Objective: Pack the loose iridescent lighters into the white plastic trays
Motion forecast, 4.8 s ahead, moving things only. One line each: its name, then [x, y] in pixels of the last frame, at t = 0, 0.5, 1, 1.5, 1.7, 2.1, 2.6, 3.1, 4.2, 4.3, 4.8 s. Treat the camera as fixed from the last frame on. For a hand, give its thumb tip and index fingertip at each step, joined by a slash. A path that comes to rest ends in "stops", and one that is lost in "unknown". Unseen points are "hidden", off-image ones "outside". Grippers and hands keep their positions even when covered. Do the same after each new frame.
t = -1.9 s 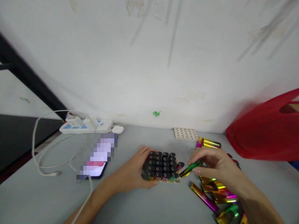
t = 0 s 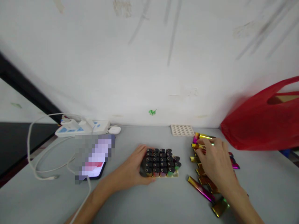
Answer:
gold iridescent lighter: [198, 146] [196, 145] [188, 149] [185, 148] [186, 145] [192, 144] [192, 153] [190, 155] [183, 157] stops
right hand: [200, 146]/[199, 143] [195, 146]/[197, 143] [187, 150]/[187, 151] [187, 150]/[185, 150] [188, 144]/[187, 150] [186, 142]/[188, 150] [190, 142]/[194, 164] [187, 150]/[190, 166] [184, 150]/[186, 168] [183, 151]/[185, 168] [184, 148]/[182, 154]

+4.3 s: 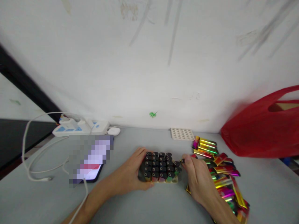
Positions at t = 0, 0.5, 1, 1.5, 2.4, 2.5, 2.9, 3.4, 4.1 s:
white tray filled with lighters: [160, 167] [160, 167] [158, 162] [156, 159] [157, 159] [156, 159] [156, 159] [157, 159] [160, 164]
green iridescent lighter: [177, 171] [177, 171] [174, 163] hidden hidden hidden hidden hidden hidden
gold iridescent lighter: [183, 161] [182, 163] [181, 165] [172, 167] [172, 165] [172, 165] [172, 166] [172, 165] hidden
magenta and gold iridescent lighter: [188, 190] [188, 190] [188, 190] [188, 190] [188, 190] [188, 190] [188, 190] [188, 190] [181, 161]
left hand: [153, 186]/[157, 160] [153, 186]/[157, 161] [150, 178]/[154, 152] [151, 175]/[151, 147] [150, 175]/[149, 144] [150, 175]/[149, 144] [150, 175]/[149, 144] [150, 176]/[149, 143] [146, 164]/[145, 136]
right hand: [184, 155]/[184, 173] [185, 152]/[182, 158] [185, 151]/[181, 158] [173, 168]/[169, 167] [175, 164]/[172, 159] [175, 165]/[171, 161] [175, 167]/[173, 165] [181, 169]/[189, 176] [183, 153]/[186, 160]

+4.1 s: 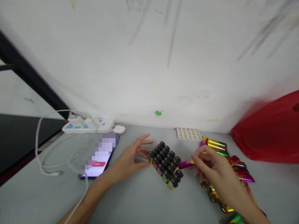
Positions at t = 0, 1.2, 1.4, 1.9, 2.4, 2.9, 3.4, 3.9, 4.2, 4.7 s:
magenta and gold iridescent lighter: [188, 164] [184, 170] [189, 163] [194, 167] [196, 166] [194, 166] [191, 165] [193, 169] [193, 168] [194, 166]
left hand: [151, 164]/[150, 135] [164, 185]/[149, 136] [159, 188]/[149, 134] [158, 188]/[150, 134] [158, 189]/[150, 134] [158, 189]/[151, 135] [163, 192]/[151, 136] [162, 193]/[152, 137] [162, 193]/[152, 137] [166, 201]/[154, 138]
right hand: [190, 154]/[193, 162] [183, 177]/[179, 166] [184, 164]/[184, 162] [191, 151]/[194, 179] [192, 154]/[198, 175] [190, 153]/[196, 176] [187, 153]/[190, 176] [187, 156]/[197, 179] [187, 158]/[196, 179] [189, 153]/[194, 176]

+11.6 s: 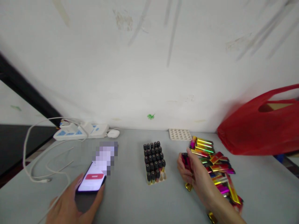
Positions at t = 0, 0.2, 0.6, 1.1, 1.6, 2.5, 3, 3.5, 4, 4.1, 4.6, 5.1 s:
smartphone with lit screen: [99, 167] [108, 159] [124, 145] [125, 145] [124, 145] [124, 145] [124, 145] [124, 145] [126, 144] [125, 145] [114, 148] [112, 147]
white earbud case: [113, 133] [113, 133] [113, 133] [113, 133] [113, 133] [113, 133] [115, 133] [99, 145] [97, 147] stops

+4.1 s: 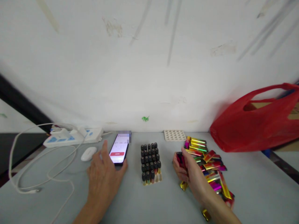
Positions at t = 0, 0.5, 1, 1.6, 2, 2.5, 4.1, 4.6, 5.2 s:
smartphone with lit screen: [120, 148] [109, 152] [107, 151] stops
white earbud case: [89, 154] [89, 154] [89, 154] [89, 154] [90, 151] [91, 148] stops
left hand: [122, 156]/[105, 141] [112, 158]/[89, 147] [111, 157]/[87, 146] [103, 153]/[86, 145] [92, 152]/[93, 149] [94, 147]/[89, 145] unknown

